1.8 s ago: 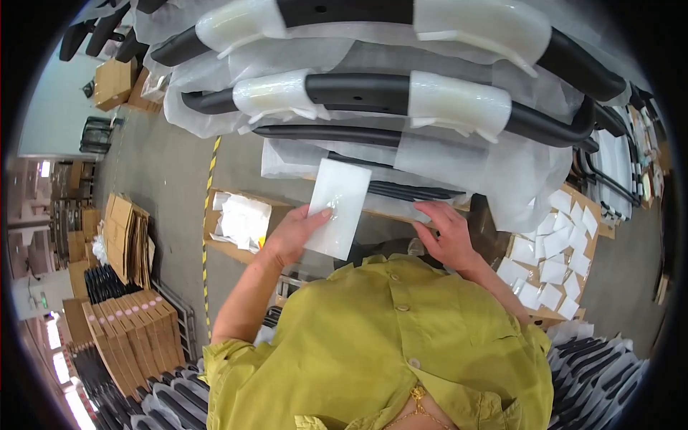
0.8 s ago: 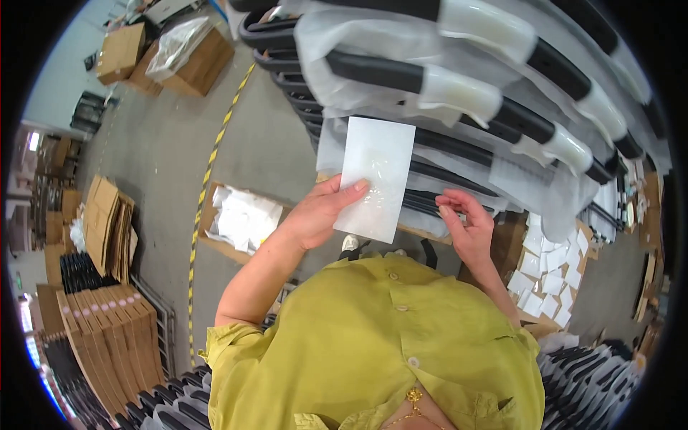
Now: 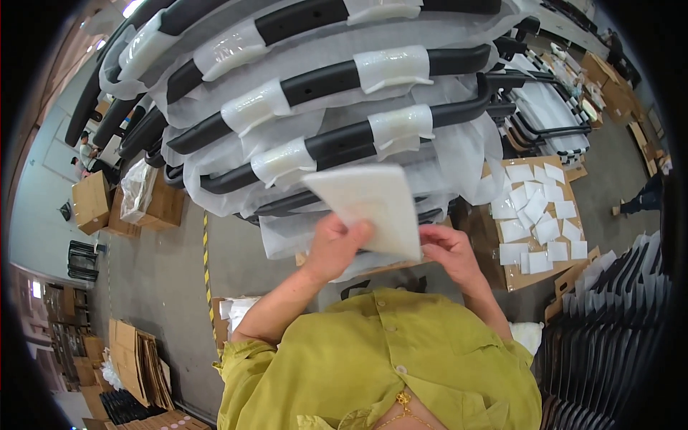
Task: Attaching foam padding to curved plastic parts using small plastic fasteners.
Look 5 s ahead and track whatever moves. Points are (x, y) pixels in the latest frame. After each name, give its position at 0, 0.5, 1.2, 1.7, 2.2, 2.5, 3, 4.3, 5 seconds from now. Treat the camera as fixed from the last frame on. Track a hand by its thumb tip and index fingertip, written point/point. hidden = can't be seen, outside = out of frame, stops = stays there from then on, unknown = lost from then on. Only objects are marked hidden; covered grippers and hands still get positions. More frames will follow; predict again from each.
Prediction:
white foam pad with tape: (371, 206) (419, 232) (358, 232) (366, 225) (360, 210) (344, 207) (314, 204) (319, 192) (322, 194)
left hand: (366, 220)/(376, 207) (396, 252)/(404, 248) (322, 207)/(322, 190) (327, 194)/(335, 178) (329, 174)/(325, 163) (326, 177)/(320, 176) (293, 203)/(295, 197) (310, 207)/(310, 187) (311, 192)/(310, 187)
right hand: (424, 251)/(415, 234) (428, 233)/(413, 223) (368, 258)/(366, 250) (376, 253)/(372, 249) (373, 229)/(368, 227) (351, 220)/(347, 217) (312, 221)/(310, 215) (314, 203)/(312, 215) (420, 215)/(448, 198)

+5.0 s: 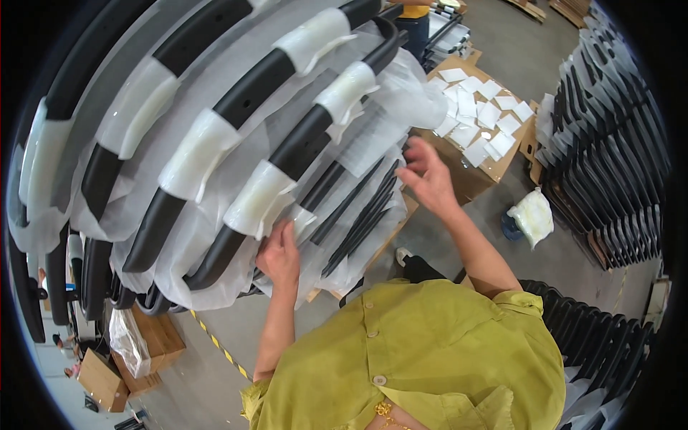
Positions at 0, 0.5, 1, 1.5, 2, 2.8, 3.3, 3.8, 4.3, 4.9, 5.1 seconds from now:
white foam pad with tape: (299, 220) (289, 233) stops
white foam pad with tape: (502, 143) (502, 143) (502, 143) (502, 143) (502, 143) (502, 143) (502, 146) (517, 143) (506, 148) (504, 155) (515, 160)
white foam pad with tape: (492, 153) (492, 153) (492, 153) (492, 153) (492, 153) (492, 153) (492, 153) (492, 153) (494, 160) (496, 168) (495, 170)
long translucent foam sheet: (403, 102) (380, 88) (378, 80) (395, 70) (402, 63) stops
left hand: (289, 225)/(284, 223) (281, 243)/(276, 235) (375, 130)/(358, 111) (393, 145)/(379, 118) (405, 163)/(400, 142) (421, 190)/(417, 179) (432, 183)/(426, 174) (428, 183)/(424, 174) (437, 172)/(435, 164) (487, 167)/(489, 169) (485, 166)/(489, 169)
right hand: (399, 173)/(411, 143) (378, 123)/(374, 109) (376, 127)/(362, 110) (377, 106)/(373, 101) (386, 125)/(378, 114) (503, 162)/(510, 168) (495, 165)/(503, 170) (507, 161)/(506, 161) (498, 169)/(500, 166) (495, 178)/(497, 173) (503, 179)/(504, 176)

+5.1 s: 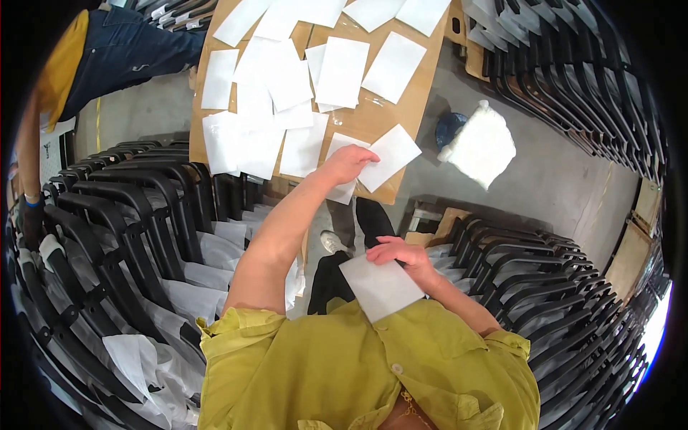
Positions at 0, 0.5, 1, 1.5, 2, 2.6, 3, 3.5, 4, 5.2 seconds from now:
white foam pad with tape: (382, 286) (422, 201) (387, 221) (267, 348) (244, 375) (227, 366) (214, 382) (209, 383) (206, 380) (212, 379)
left hand: (366, 162)/(376, 159) (352, 184)/(361, 184) (363, 269)/(368, 262) (252, 382)/(245, 380) (208, 391)/(204, 377) (202, 377)/(197, 364) (217, 396)/(210, 398) (214, 384)/(203, 391) (225, 378)/(202, 382) (328, 343)/(329, 336)
right hand: (379, 268)/(380, 264) (420, 216)/(417, 201) (398, 230)/(398, 213) (286, 336)/(281, 332) (252, 365)/(248, 358) (242, 365)/(239, 360) (226, 375)/(226, 369) (228, 381)/(234, 379) (207, 389)/(215, 387) (381, 290)/(382, 285)

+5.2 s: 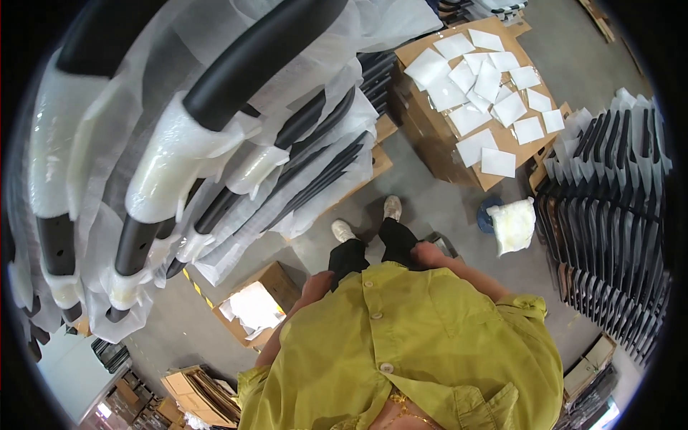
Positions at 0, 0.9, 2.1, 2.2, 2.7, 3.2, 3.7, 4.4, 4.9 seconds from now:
white foam pad with tape: (498, 162) (498, 162) (500, 174) (503, 182) (498, 191) (504, 202) (456, 192) (356, 198) (327, 218)
left hand: (332, 279)/(335, 274) (266, 323)/(266, 323) (273, 223)/(266, 213) (286, 218)/(283, 208) (399, 179)/(407, 173) (469, 171)/(473, 159) (433, 191)/(439, 172) (355, 201)/(355, 196) (321, 218)/(320, 210)
right hand: (415, 260)/(415, 258) (406, 284)/(404, 283) (501, 175)/(503, 160) (502, 179)/(504, 172) (499, 184)/(500, 175) (504, 200)/(504, 192) (462, 198)/(461, 190) (367, 179)/(367, 173) (368, 194)/(363, 180)

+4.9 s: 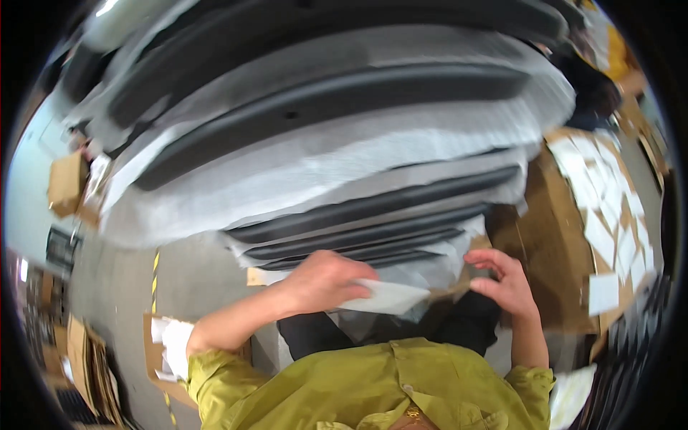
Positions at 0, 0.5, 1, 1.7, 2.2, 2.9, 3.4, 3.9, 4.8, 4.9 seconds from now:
white foam pad with tape: (382, 297) (301, 222) (231, 129) (201, 100) (189, 55) (182, 56) (171, 59) (191, 59) (177, 65) (185, 61)
left hand: (367, 294)/(373, 279) (145, 131)/(135, 105) (190, 29)/(193, 27) (170, 53)/(171, 36) (177, 86)/(168, 64) (186, 80)/(166, 48) (177, 62)/(162, 48) (163, 48)/(158, 41) outside outside/(481, 418)
right hand: (464, 290)/(464, 264) (379, 250)/(355, 232) (264, 118)/(251, 111) (195, 141)/(199, 146) (196, 99)/(199, 121) (175, 68)/(187, 105) (181, 33)/(188, 54) (213, 69)/(201, 35) (201, 107)/(211, 54) (210, 102)/(218, 45)

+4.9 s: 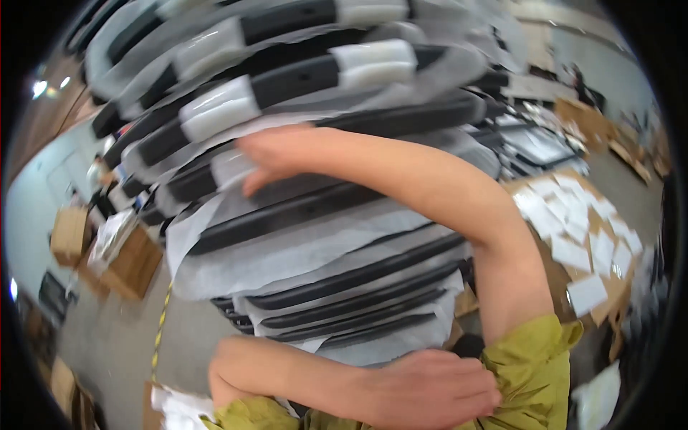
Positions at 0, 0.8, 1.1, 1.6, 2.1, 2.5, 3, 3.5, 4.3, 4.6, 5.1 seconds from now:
white foam pad with tape: (587, 295) (587, 295) (587, 295) (587, 295) (587, 295) (564, 281) (502, 214) (486, 234) (382, 173) (378, 174) (380, 132)
left hand: (497, 410)/(478, 400) (347, 204)/(350, 205) (396, 75)/(413, 61) (226, 80)/(230, 64) unknown
right hand: (251, 200)/(252, 159) outside outside (500, 301)/(500, 294) (581, 326)/(588, 294) (552, 310)/(553, 302) (501, 286)/(502, 260) (487, 269)/(480, 251) (400, 176)/(388, 177) (392, 199)/(386, 205) (377, 155)/(371, 168)

